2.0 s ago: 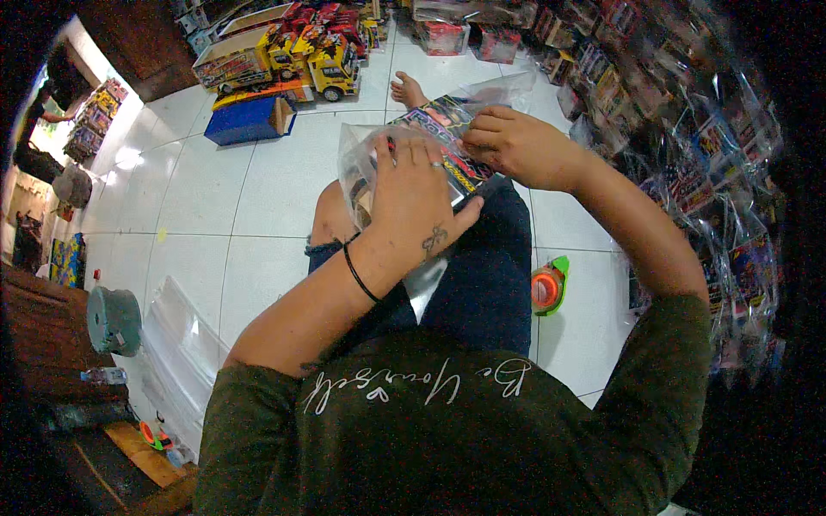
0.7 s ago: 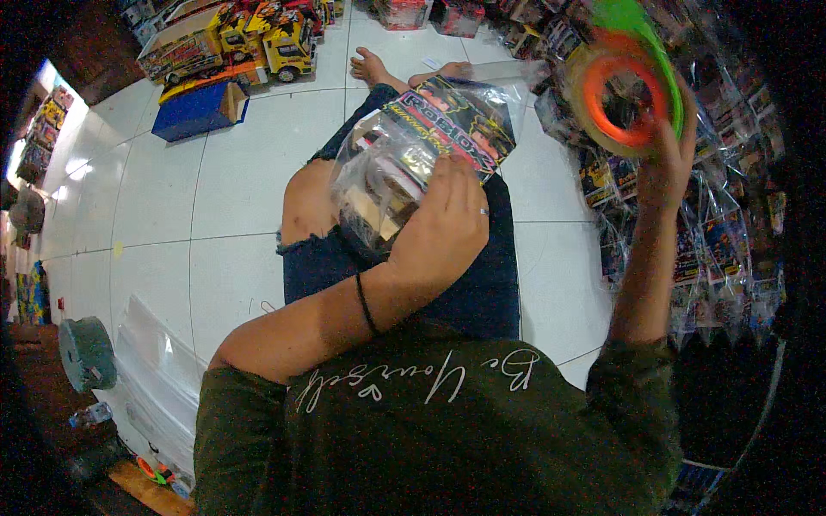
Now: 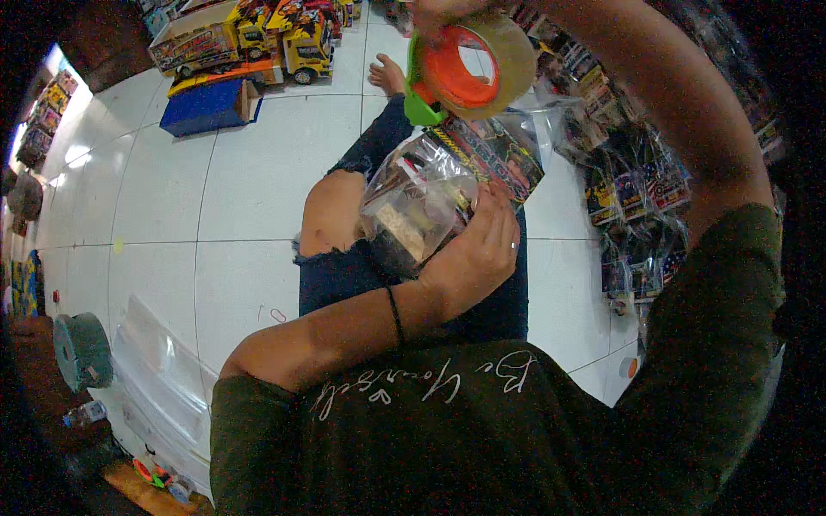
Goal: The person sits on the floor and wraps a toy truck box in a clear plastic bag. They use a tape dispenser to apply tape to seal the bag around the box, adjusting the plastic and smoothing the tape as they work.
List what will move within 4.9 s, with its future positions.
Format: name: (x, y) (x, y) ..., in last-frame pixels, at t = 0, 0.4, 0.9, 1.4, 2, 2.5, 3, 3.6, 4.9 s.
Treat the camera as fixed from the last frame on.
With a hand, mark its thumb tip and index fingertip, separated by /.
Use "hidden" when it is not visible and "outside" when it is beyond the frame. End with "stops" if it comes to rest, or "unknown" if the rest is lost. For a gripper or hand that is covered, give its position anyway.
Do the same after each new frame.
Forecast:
toy truck in clear plastic bag: (445, 184) (437, 187) (457, 181) (427, 162) (431, 170) (385, 169) (418, 161) (408, 200) (418, 191)
green and orange tape dispenser: (467, 71) (564, 179) (557, 281) (556, 259) (606, 298) (606, 298) hidden hidden (558, 269)
left hand: (495, 238)/(496, 199) (493, 248)/(497, 212) (489, 242)/(493, 207) (459, 226)/(493, 197) (467, 119)/(411, 124) (414, 99)/(378, 82) (256, 41)/(219, 78) (280, 171)/(263, 168) (411, 178)/(404, 177)
right hand: (461, 50)/(461, 36) (592, 188)/(574, 135) (570, 311)/(568, 264) (564, 267)/(574, 255) (456, 245)/(514, 186) (416, 232)/(458, 154) (549, 170)/(547, 169) (460, 187)/(448, 150) (558, 261)/(557, 254)

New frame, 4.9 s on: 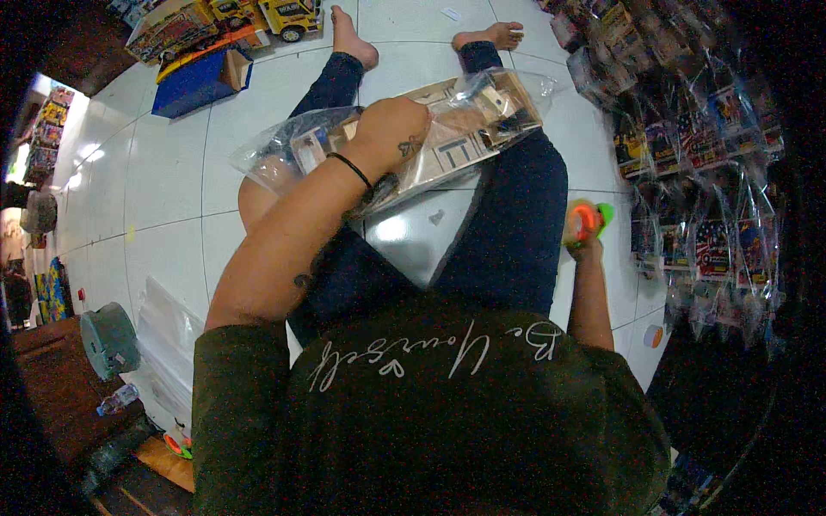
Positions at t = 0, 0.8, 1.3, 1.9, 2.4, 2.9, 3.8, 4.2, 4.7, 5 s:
toy truck in clear plastic bag: (426, 139) (431, 144) (418, 144) (441, 149) (419, 150) (397, 114) stops
green and orange tape dispenser: (586, 223) (403, 51) (451, 123) (485, 65) (450, 31) (538, 172) (515, 197) (505, 198) (522, 183) (511, 191)
left hand: (413, 127)/(406, 126) (427, 129)/(423, 128) (432, 126)/(426, 126) (429, 141)/(423, 142) (451, 128)/(430, 133) (470, 116)/(481, 81) (514, 206)/(510, 133) (497, 252)/(534, 178) (524, 248)/(516, 160) (498, 252)/(524, 165)
right hand: (586, 213)/(586, 205) (415, 35)/(419, 27) (495, 115)/(495, 76) (536, 42)/(523, 25) (507, 9)/(491, 17) (585, 166)/(542, 138) (546, 208)/(517, 192) (519, 224)/(496, 207) (533, 211)/(527, 174) (518, 224)/(513, 182)

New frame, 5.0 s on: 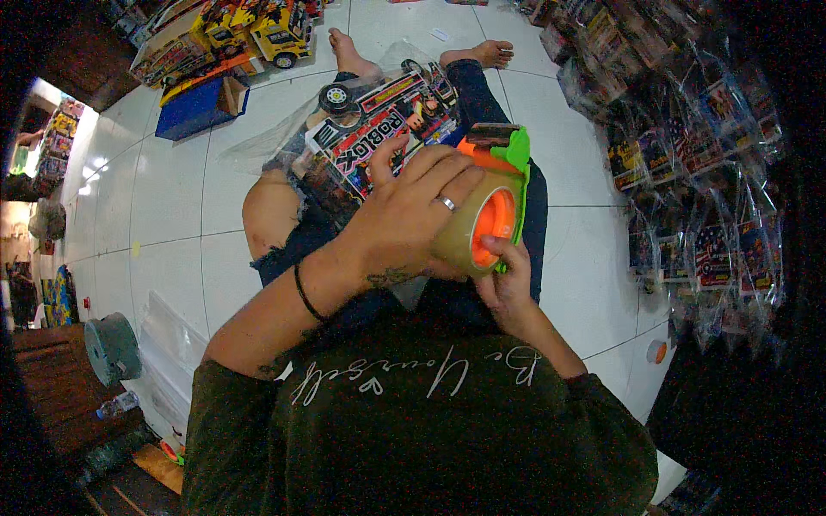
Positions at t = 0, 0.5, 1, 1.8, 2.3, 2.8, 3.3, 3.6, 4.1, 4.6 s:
toy truck in clear plastic bag: (377, 135) (377, 135) (389, 155) (411, 170) (399, 164) (415, 167) (415, 163) (419, 164) (419, 165) (411, 165)
green and orange tape dispenser: (485, 206) (558, 181) (569, 245) (560, 254) (560, 254) (573, 240) (602, 71) (391, 80) (405, 70) (443, 187)
left hand: (463, 268)/(482, 177) (445, 188)/(423, 106) (361, 96)/(356, 103) (422, 166)/(403, 153) (414, 150)/(405, 141) (407, 152)/(397, 153) (407, 151)/(403, 151) (411, 151)/(406, 153) stops
right hand: (487, 239)/(485, 197) (569, 203)/(563, 188) (591, 246)/(610, 249) (452, 147)/(445, 140) (421, 133)/(431, 129) (566, 254)/(583, 259) (633, 99)/(643, 81) (400, 58)/(407, 42) (414, 59)/(425, 58) (489, 200)/(483, 148)

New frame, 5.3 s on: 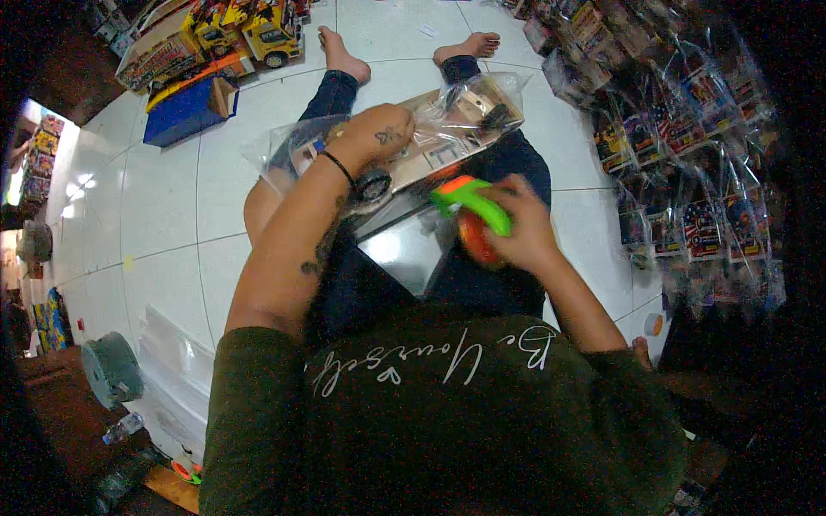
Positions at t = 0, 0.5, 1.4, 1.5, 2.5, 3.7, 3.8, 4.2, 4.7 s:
toy truck in clear plastic bag: (416, 144) (409, 143) (433, 164) (436, 172) (454, 170) (451, 185) (453, 175) (449, 158) (463, 197)
green and orange tape dispenser: (478, 219) (556, 216) (544, 214) (544, 214) (544, 214) (544, 214) (538, 212) (583, 134) (359, 192)
left hand: (409, 133)/(398, 133) (416, 95)/(407, 84) (358, 181)/(384, 169) (360, 186)/(385, 175) (450, 263)/(460, 137) (445, 261)/(470, 193) (442, 268)/(471, 189) (466, 269)/(472, 168) (468, 283)/(464, 188)
right hand: (488, 232)/(486, 195) (553, 227)/(564, 218) (456, 134)/(436, 137) (456, 139)/(437, 141) (434, 66)/(429, 72) (558, 206)/(575, 199) (534, 220)/(551, 223) (598, 143)/(591, 133) (355, 181)/(355, 145)

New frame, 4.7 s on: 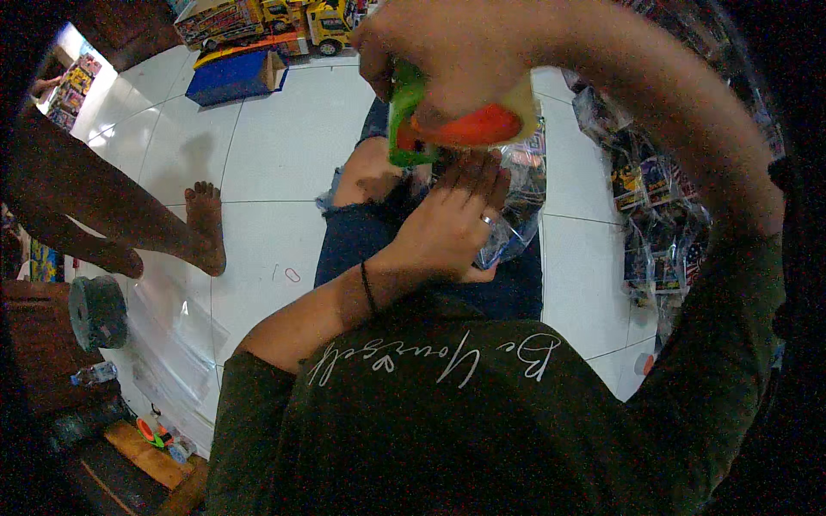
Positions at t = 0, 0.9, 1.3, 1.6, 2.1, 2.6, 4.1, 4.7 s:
toy truck in clear plastic bag: (497, 187) (492, 170) (495, 159) (481, 165) (479, 146) (500, 144) (499, 166) (493, 184)
green and orange tape dispenser: (458, 114) (459, 89) (415, 80) (482, 100) (568, 179) (543, 215) (568, 214) (564, 203)
left hand: (488, 270)/(501, 177) (484, 256)/(490, 170) (499, 250)/(504, 159) (487, 262)/(493, 176) (475, 252)/(486, 162) (448, 107)/(474, 65) (457, 151)/(413, 102) (475, 240)/(513, 112)
right hand: (442, 119)/(440, 100) (461, 56)/(447, 32) (454, 83)/(442, 82) (561, 137)/(514, 100) (586, 209)/(567, 184) (550, 216)/(561, 205) (520, 52)/(524, 30) (479, 243)/(504, 146)

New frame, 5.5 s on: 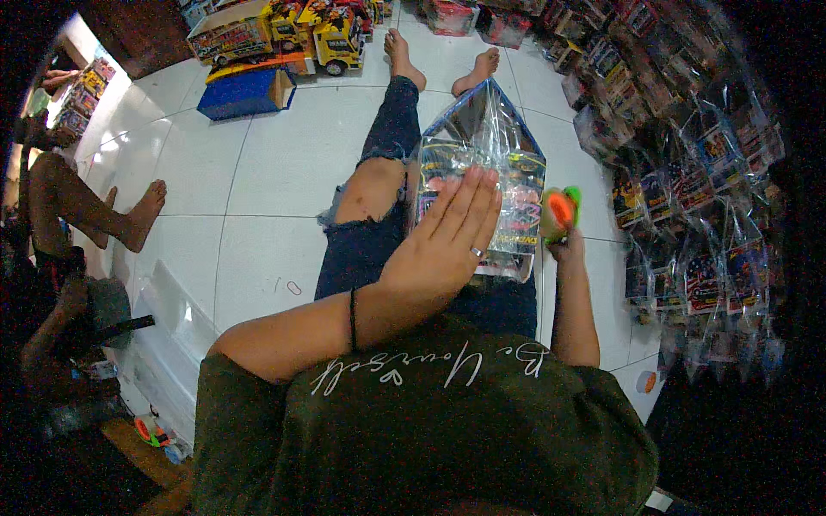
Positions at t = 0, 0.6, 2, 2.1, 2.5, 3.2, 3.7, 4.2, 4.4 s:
toy truck in clear plastic bag: (480, 193) (491, 212) (479, 176) stops
green and orange tape dispenser: (560, 214) (461, 144) (642, 132) (632, 134) (726, 176) (654, 302) (583, 257) (577, 258) (591, 247)
left hand: (475, 244)/(491, 192) (470, 252)/(491, 199) (469, 235)/(492, 181) (480, 242)/(496, 174) (576, 222)/(593, 119) (618, 124)/(611, 110) (593, 300)/(612, 218) (564, 312)/(624, 236) (570, 311)/(623, 238)
right hand: (570, 207)/(562, 203) (453, 176)/(406, 154) (681, 132)/(661, 87) (676, 130)/(656, 86) (765, 204)/(768, 142) (689, 305)/(667, 271) (590, 274)/(575, 253) (581, 278)/(564, 253) (582, 272)/(565, 247)

